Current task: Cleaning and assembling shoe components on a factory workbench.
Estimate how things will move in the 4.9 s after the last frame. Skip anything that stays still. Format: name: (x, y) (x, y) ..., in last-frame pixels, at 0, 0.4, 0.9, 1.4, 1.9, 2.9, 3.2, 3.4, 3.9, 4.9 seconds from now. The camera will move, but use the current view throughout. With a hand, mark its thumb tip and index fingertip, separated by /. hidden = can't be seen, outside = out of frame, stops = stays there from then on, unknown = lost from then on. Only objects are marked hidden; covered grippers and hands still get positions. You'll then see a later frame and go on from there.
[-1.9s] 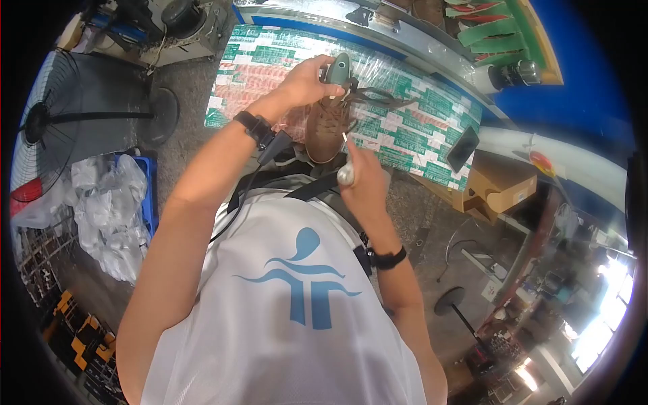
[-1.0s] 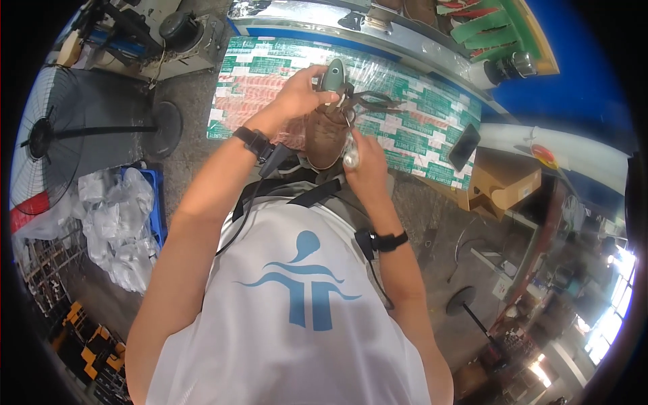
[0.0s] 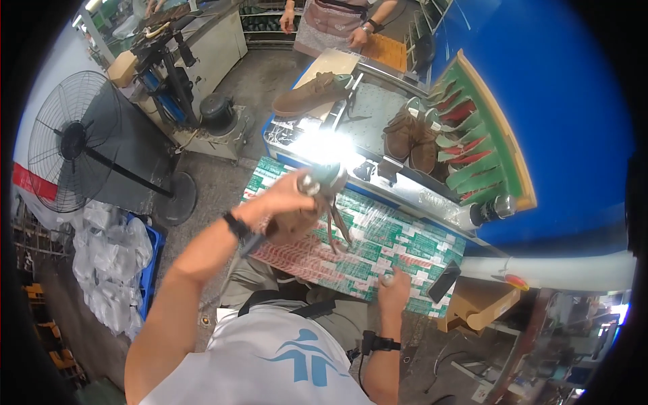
brown suede shoe with green last: (304, 208) (299, 116) (303, 126) (305, 105) (303, 105) hidden hidden hidden hidden hidden
brown suede shoe with green last: (399, 134) (399, 134) (394, 133) (398, 126) (330, 229) (325, 228) (329, 221) (326, 224) stops
brown suede shoe with green last: (424, 141) (424, 141) (424, 141) (424, 141) (424, 141) (389, 224) (355, 239) (350, 250) stops
left hand: (315, 204)/(320, 178) (297, 131)/(293, 96) (286, 150)/(280, 108) (293, 112)/(283, 82) (283, 139)/(287, 117) (326, 233)/(319, 193) (343, 251)/(315, 208) (337, 240)/(312, 196) (302, 217)/(305, 210) (298, 231)/(298, 234)
right hand: (381, 278)/(394, 269) (388, 246)/(400, 237) (390, 118)/(414, 117) (412, 116)/(413, 113) (366, 192)/(373, 184) (392, 245)/(399, 238) (346, 259)/(370, 245) (377, 272)/(389, 252) (396, 278)/(404, 262) (339, 230)/(341, 217)

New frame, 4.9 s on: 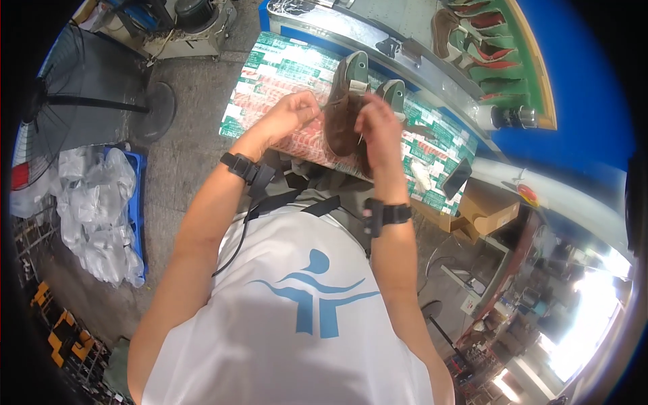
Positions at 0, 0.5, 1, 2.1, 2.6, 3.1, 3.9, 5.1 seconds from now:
white-handled metal pick tool: (420, 174) (420, 174) (420, 174) (399, 165) (360, 134) (351, 131) (341, 128) (345, 120)
left hand: (317, 108)/(317, 111) (329, 225)/(315, 220) (247, 91)/(248, 93) (343, 86)/(343, 83) (336, 101)/(339, 102) (340, 74)/(343, 83) (338, 86)/(341, 93) (328, 98)/(331, 103)
right hand: (367, 107)/(367, 94) (356, 113)/(368, 92) (350, 128)/(345, 113) (384, 168)/(395, 138) (353, 138)/(364, 112) (341, 135)/(357, 111) (330, 134)/(352, 110) (326, 113)/(338, 99)

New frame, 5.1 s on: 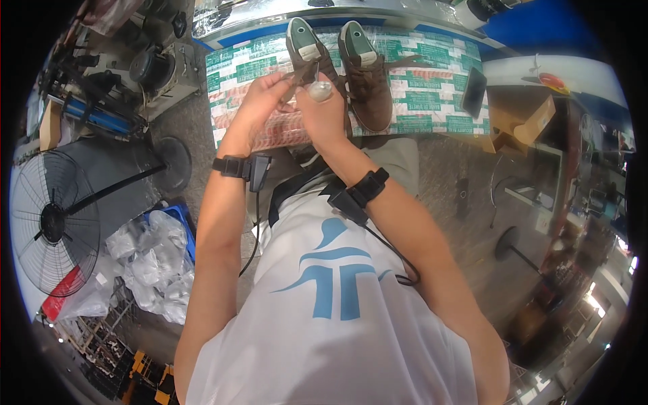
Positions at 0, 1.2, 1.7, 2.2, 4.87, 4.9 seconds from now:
brown suede shoe with green last: (311, 63) (323, 74) stops
white-handled metal pick tool: (320, 90) (348, 100) (358, 107) (329, 105) hidden hidden
left hand: (292, 79)/(299, 81) (288, 47)/(279, 36) (313, 65)/(313, 60) (306, 65)/(309, 57) (317, 70)/(316, 65) (319, 70)/(318, 65)
right hand: (295, 94)/(303, 74) (338, 110)/(345, 79) (344, 117)/(349, 88) (331, 110)/(332, 73) (416, 70)/(415, 55) (419, 71)/(419, 56)

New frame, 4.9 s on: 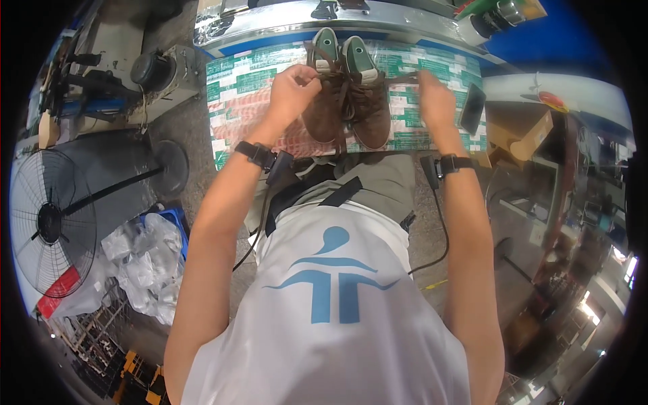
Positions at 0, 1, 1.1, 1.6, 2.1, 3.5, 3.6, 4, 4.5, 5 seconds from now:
brown suede shoe with green last: (324, 88) (321, 90) (322, 88) (322, 88) (313, 95) (295, 112) (297, 110) (295, 112) stops
left hand: (319, 83)/(318, 78) (319, 93)/(318, 84) (318, 88)/(316, 81) (319, 85)/(315, 79) (297, 97)/(295, 92) (289, 108)/(290, 99) (289, 108)/(288, 100) (289, 111)/(288, 103) (291, 121)/(289, 108) (282, 122)/(285, 118)
right hand: (418, 86)/(419, 71) (328, 89)/(331, 84) (333, 84)/(335, 79) (344, 78)/(347, 73) (342, 80)/(342, 72) (301, 108)/(304, 102) (316, 108)/(322, 104) (303, 106)/(307, 101) (303, 112)/(304, 101) (316, 112)/(321, 101)

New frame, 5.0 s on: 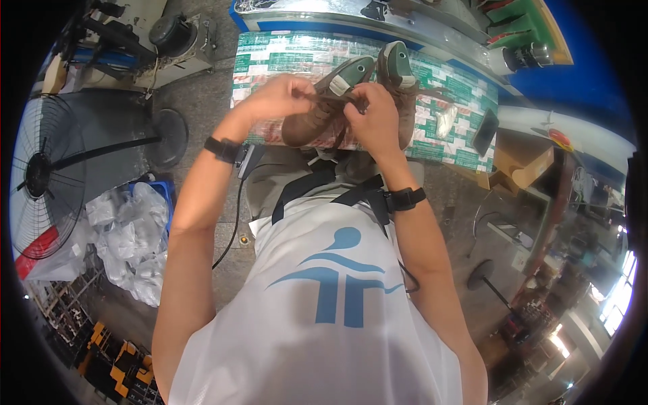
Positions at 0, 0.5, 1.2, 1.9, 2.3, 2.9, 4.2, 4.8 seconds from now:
brown suede shoe with green last: (324, 101) (322, 103) (323, 103) (300, 92) (307, 89) (308, 84) (312, 90) (309, 93)
white-handled metal pick tool: (446, 120) (446, 120) (446, 120) (428, 126) (431, 131) (316, 123) (335, 115) (336, 133)
left hand: (311, 108)/(314, 104) (282, 38)/(289, 50) outside (289, 40)/(278, 28) (300, 102)/(290, 73) (303, 46)/(292, 38) (315, 48)/(294, 33) (315, 51)/(292, 35)
right hand: (347, 105)/(355, 95) (351, 97)/(346, 106) (448, 121)/(450, 97) (422, 130)/(432, 110) (436, 124)/(427, 108) (304, 128)/(313, 81) (324, 121)/(329, 80) (325, 137)/(334, 97)

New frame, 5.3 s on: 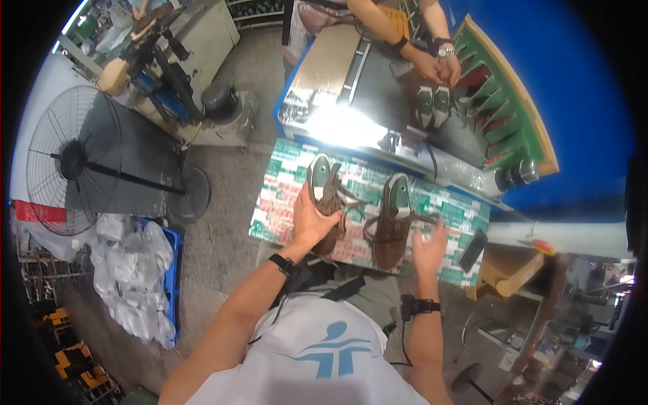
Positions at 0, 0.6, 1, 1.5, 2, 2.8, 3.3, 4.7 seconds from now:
brown suede shoe with green last: (325, 202) (326, 82) (316, 64) (316, 64) hidden hidden hidden hidden
brown suede shoe with green last: (392, 223) (392, 223) (392, 223) (396, 225) (403, 241) (394, 235) (391, 229) (390, 227)
white-handled metal pick tool: (425, 234) (426, 255) (427, 246) (434, 243) (403, 253) (420, 295) (393, 256) (392, 248)
left hand: (337, 212)/(306, 182) (329, 89)/(338, 67) (378, 188)/(370, 161) (396, 242)/(380, 226) (420, 201)/(419, 211) (351, 251)/(354, 249) (356, 212)/(366, 199) (380, 230)/(382, 226)
right hand: (417, 231)/(442, 217) (422, 251)/(447, 237) (424, 240)/(448, 226) (425, 239)/(444, 227) (395, 253)/(406, 237) (432, 284)/(411, 279) (385, 258)/(394, 240) (388, 248)/(392, 231)

